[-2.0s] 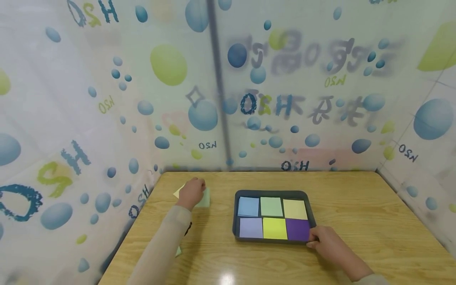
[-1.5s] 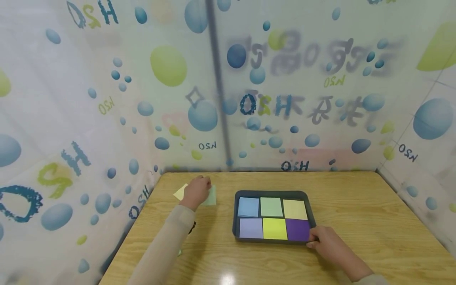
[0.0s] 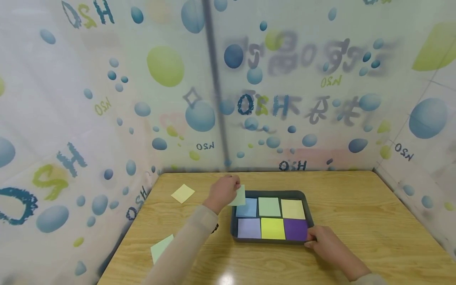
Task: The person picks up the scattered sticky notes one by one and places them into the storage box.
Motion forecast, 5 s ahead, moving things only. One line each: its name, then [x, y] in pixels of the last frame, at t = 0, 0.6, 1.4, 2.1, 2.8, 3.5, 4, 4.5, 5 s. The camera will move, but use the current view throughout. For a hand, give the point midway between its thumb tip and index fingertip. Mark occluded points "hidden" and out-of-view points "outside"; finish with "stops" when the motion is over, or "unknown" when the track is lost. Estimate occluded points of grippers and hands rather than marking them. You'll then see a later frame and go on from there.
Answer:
light green sticky note: [237, 196] [248, 196] [263, 200] [269, 204] stops
left hand: [235, 187] [247, 188] [260, 191] [266, 198] [268, 196] [269, 196] [269, 196] [263, 195] [250, 199]

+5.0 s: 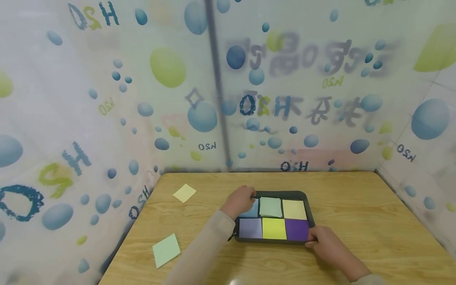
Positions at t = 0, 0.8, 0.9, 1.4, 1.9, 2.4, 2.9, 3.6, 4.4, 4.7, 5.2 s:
light green sticky note: [166, 250] [166, 250] [166, 250] [166, 250] [166, 250] [166, 250] [166, 250] [166, 250] [166, 251] [168, 252] [181, 239]
left hand: [252, 199] [243, 205] [242, 206] [235, 209] [225, 215] [217, 219] [204, 225] [180, 232] [168, 243] [169, 240] [180, 225]

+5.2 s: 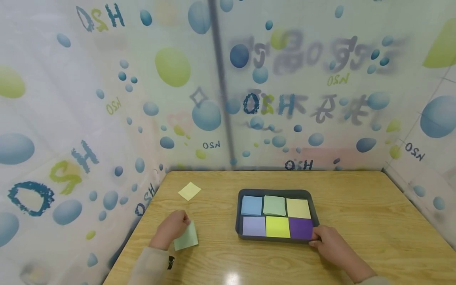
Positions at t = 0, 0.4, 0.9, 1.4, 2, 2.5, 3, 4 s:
light green sticky note: [185, 236] [201, 226] [222, 212] [235, 208] [255, 204] [269, 203] [272, 204] [275, 205]
left hand: [184, 223] [200, 213] [221, 201] [236, 197] [258, 194] [269, 193] [273, 194] [274, 197]

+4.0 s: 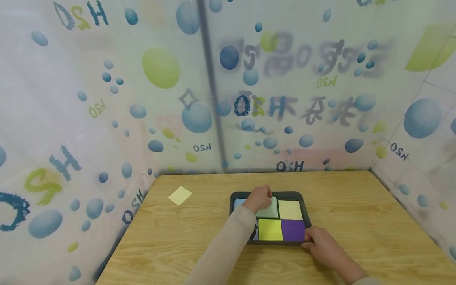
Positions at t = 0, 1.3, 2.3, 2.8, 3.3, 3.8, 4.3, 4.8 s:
left hand: [267, 200] [263, 201] [243, 198] [223, 200] [209, 203] [195, 203] [181, 201] [177, 200]

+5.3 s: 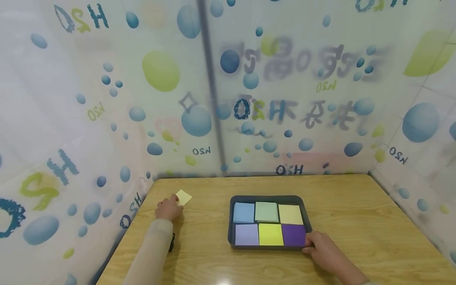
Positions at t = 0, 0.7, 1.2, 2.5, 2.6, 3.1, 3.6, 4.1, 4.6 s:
pale yellow sticky note: [181, 198] [184, 196] [182, 193] [195, 192] [196, 192] [210, 190] [224, 191] [236, 192] [247, 196]
left hand: [176, 204] [177, 200] [174, 195] [182, 186] [184, 185] [199, 181] [214, 181] [226, 183] [238, 185]

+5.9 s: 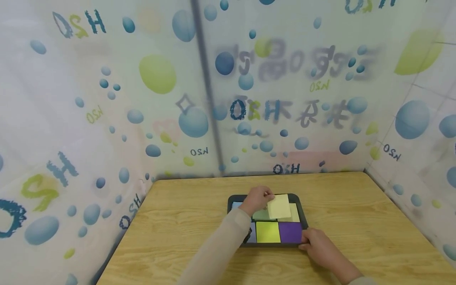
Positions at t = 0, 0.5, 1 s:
pale yellow sticky note: [279, 206] [286, 209] [287, 211]

